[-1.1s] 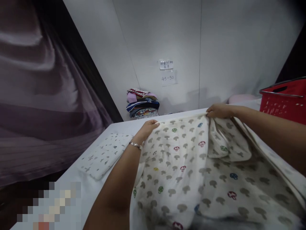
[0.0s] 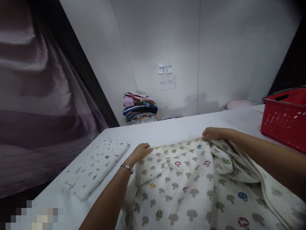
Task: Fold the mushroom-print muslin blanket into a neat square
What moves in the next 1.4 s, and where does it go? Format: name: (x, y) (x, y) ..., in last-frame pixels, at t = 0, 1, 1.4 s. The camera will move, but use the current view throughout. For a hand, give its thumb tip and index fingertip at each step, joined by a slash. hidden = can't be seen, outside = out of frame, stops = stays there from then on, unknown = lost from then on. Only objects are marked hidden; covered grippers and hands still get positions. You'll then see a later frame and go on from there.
mushroom-print muslin blanket: (203, 185) (214, 199) (215, 203)
left hand: (153, 149)/(149, 152) (167, 146)/(168, 153) (172, 152)/(176, 154)
right hand: (205, 139)/(207, 142) (230, 129)/(237, 135) (256, 148)/(252, 143)

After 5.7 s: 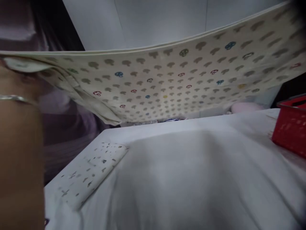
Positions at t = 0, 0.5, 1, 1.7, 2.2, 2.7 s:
mushroom-print muslin blanket: hidden hidden (188, 165) (195, 176) (196, 176) (192, 179)

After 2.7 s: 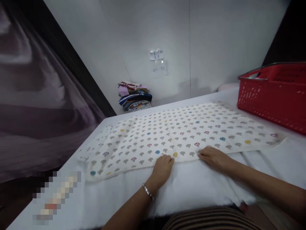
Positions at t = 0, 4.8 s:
mushroom-print muslin blanket: (176, 135) (165, 136)
right hand: (201, 157)/(199, 160) (208, 105)/(211, 104)

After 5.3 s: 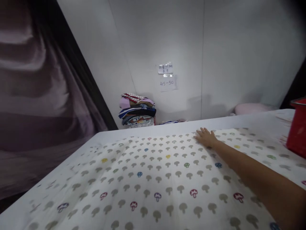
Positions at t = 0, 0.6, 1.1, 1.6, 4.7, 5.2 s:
mushroom-print muslin blanket: (170, 176) (174, 188) (165, 187) (164, 188) (151, 188) (177, 194)
right hand: (194, 138)/(194, 133) (236, 172)/(231, 162) outside outside unknown

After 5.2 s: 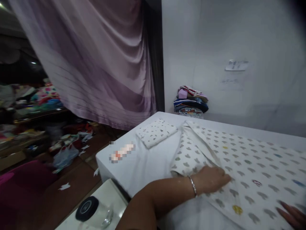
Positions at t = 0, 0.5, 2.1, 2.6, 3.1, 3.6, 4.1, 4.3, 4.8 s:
mushroom-print muslin blanket: (241, 166) (254, 171) (235, 160) (237, 164) (236, 161) (238, 169) (245, 168) (249, 174) (261, 179)
left hand: (216, 176)/(222, 174) (219, 188)/(229, 183) unknown

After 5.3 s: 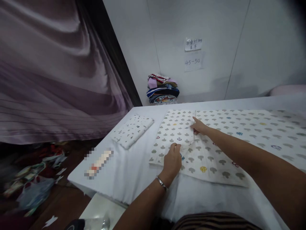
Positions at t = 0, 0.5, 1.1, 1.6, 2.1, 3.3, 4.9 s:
mushroom-print muslin blanket: (220, 141) (224, 139) (229, 143) (228, 142) (226, 140) (214, 142) (241, 132)
left hand: (178, 154)/(180, 146) (181, 157)/(181, 148) (183, 158)/(187, 159) (187, 163)/(190, 160) (180, 156)/(184, 155) (175, 156)/(179, 156) outside
right hand: (191, 127)/(194, 117) (186, 152)/(188, 155) (190, 155)/(189, 154) (190, 152)/(192, 155) (187, 129)/(187, 130) (191, 119)/(190, 121) unknown

